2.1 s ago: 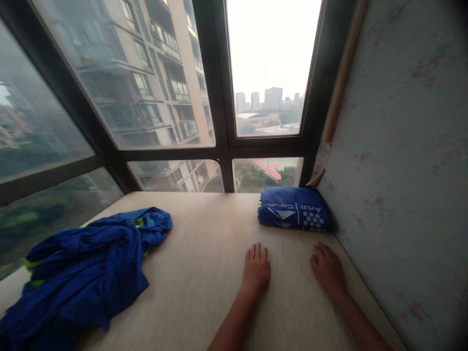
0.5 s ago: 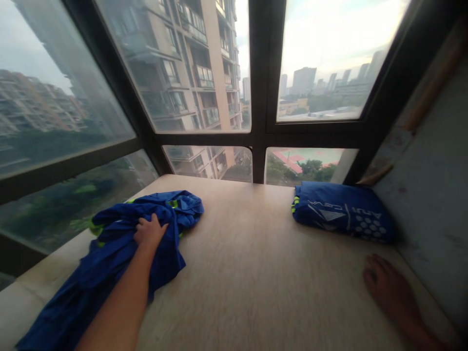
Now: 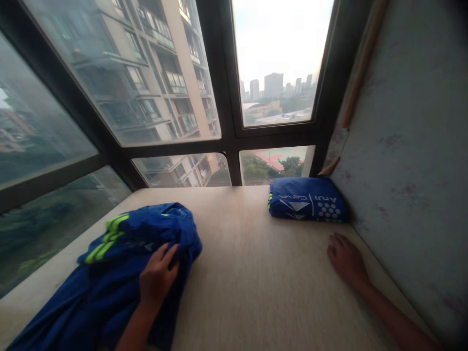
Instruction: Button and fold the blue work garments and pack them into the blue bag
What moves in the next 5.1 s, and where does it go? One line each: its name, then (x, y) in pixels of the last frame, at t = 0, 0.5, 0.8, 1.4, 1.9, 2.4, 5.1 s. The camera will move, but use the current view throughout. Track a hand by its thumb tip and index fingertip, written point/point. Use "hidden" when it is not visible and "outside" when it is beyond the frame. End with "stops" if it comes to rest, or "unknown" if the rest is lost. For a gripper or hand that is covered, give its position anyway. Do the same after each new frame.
blue work jacket with neon yellow stripes: (135, 273) (274, 305) (277, 325) (315, 335) (283, 306) (282, 312) (236, 288)
left hand: (175, 262)/(179, 248) outside/(320, 328) outside (247, 347)/(243, 334) (210, 343)/(208, 329) (219, 301)/(224, 295) (203, 227)/(202, 219)
right hand: (331, 247)/(329, 237) (314, 254)/(308, 248) (295, 278)/(290, 263) (267, 261)/(254, 236) outside/(234, 327) (323, 252)/(321, 243) (261, 210)/(260, 206)

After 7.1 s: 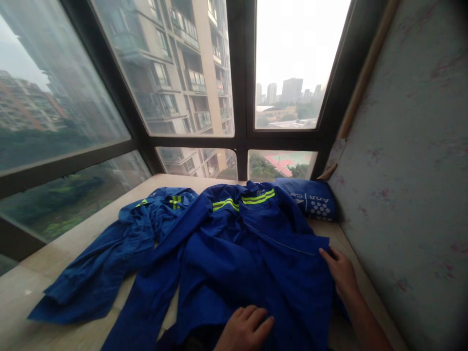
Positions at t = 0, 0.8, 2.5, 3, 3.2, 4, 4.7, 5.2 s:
left hand: (263, 326)/(277, 322) (248, 341)/(258, 331) (261, 342)/(262, 349) (259, 316)/(258, 335) (255, 304)/(255, 313) (258, 304)/(262, 302) (259, 311)/(263, 303) (263, 307)/(261, 303)
right hand: (322, 246)/(320, 244) (263, 287)/(259, 285) (275, 274)/(273, 275) (275, 279)/(274, 279) (270, 294)/(266, 294) (267, 310)/(259, 298) (269, 306)/(262, 306) (271, 307)/(265, 307)

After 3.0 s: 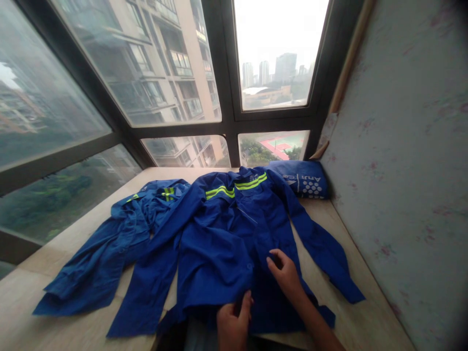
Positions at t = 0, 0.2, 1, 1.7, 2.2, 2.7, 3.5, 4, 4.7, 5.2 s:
left hand: (251, 291)/(252, 306) (247, 281)/(248, 289) (251, 281)/(256, 279) (253, 287)/(257, 279) (256, 283)/(255, 279) (254, 283)/(255, 281) (253, 288)/(256, 290) (254, 285)/(255, 277) (254, 289)/(253, 281) (249, 312)/(261, 329)
right hand: (267, 258)/(266, 257) (261, 271)/(258, 271) (259, 285)/(252, 275) (262, 281)/(255, 282) (263, 282)/(258, 282) (263, 284)/(259, 288) (264, 287)/(258, 288) (263, 284)/(261, 293) (257, 274)/(260, 286) (263, 312)/(251, 299)

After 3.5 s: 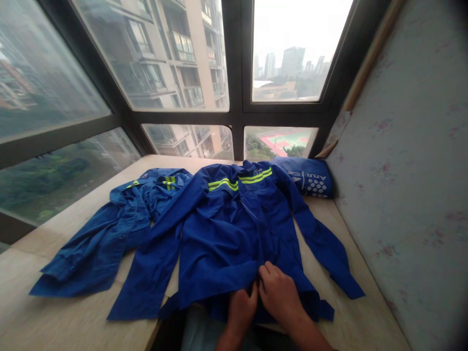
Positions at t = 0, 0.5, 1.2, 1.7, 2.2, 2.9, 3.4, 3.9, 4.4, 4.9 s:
left hand: (254, 280)/(257, 282) (256, 277)/(256, 269) (256, 280)/(254, 273) (252, 302)/(261, 318) (266, 316)/(271, 323) (224, 248)/(227, 246) (248, 265)/(254, 267) (248, 262)/(252, 266) (250, 265)/(254, 268) (251, 266)/(255, 266)
right hand: (266, 279)/(260, 280) (265, 276)/(263, 285) (260, 267)/(261, 279) (265, 303)/(254, 290) (266, 307)/(264, 315) (264, 257)/(259, 251) (261, 258)/(259, 248) (264, 256)/(261, 248) (262, 257)/(257, 253) (257, 262)/(255, 262)

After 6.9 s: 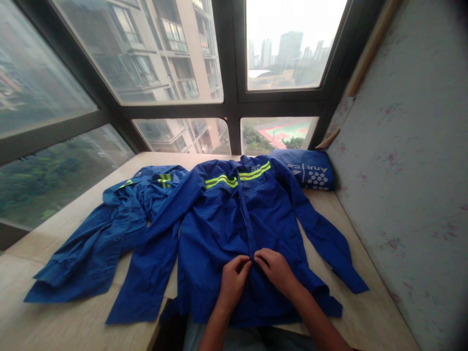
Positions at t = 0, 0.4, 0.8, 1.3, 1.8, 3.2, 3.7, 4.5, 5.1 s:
left hand: (252, 262)/(254, 261) (250, 262)/(251, 260) (252, 264)/(253, 263) (250, 265)/(254, 263) (251, 263)/(251, 264) (249, 260)/(248, 261) (249, 262)/(249, 261) (240, 234)/(246, 231) (233, 234)/(234, 237)
right hand: (257, 258)/(252, 261) (257, 261)/(251, 263) (258, 263)/(251, 265) (258, 262)/(255, 267) (259, 266)/(254, 269) (255, 261)/(252, 266) (255, 263)/(250, 265) (254, 249)/(253, 253) (257, 236)/(253, 229)

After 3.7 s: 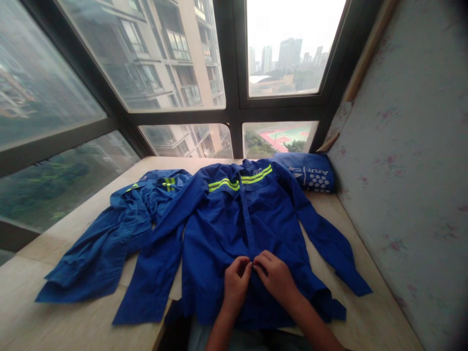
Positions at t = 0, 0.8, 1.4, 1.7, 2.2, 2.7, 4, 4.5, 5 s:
left hand: (252, 263)/(252, 263) (242, 236)/(248, 233) (236, 236)/(237, 239) (239, 231)/(241, 231) (244, 228)/(244, 226) (241, 231)/(243, 231) (243, 230)/(247, 231) (243, 232)/(249, 232) (245, 226)/(248, 229)
right hand: (258, 264)/(253, 267) (256, 251)/(256, 255) (259, 238)/(255, 231) (255, 236)/(253, 235) (250, 228)/(249, 224) (250, 226)/(247, 226) (251, 228)/(248, 226) (248, 231)/(245, 226) (247, 236)/(241, 225)

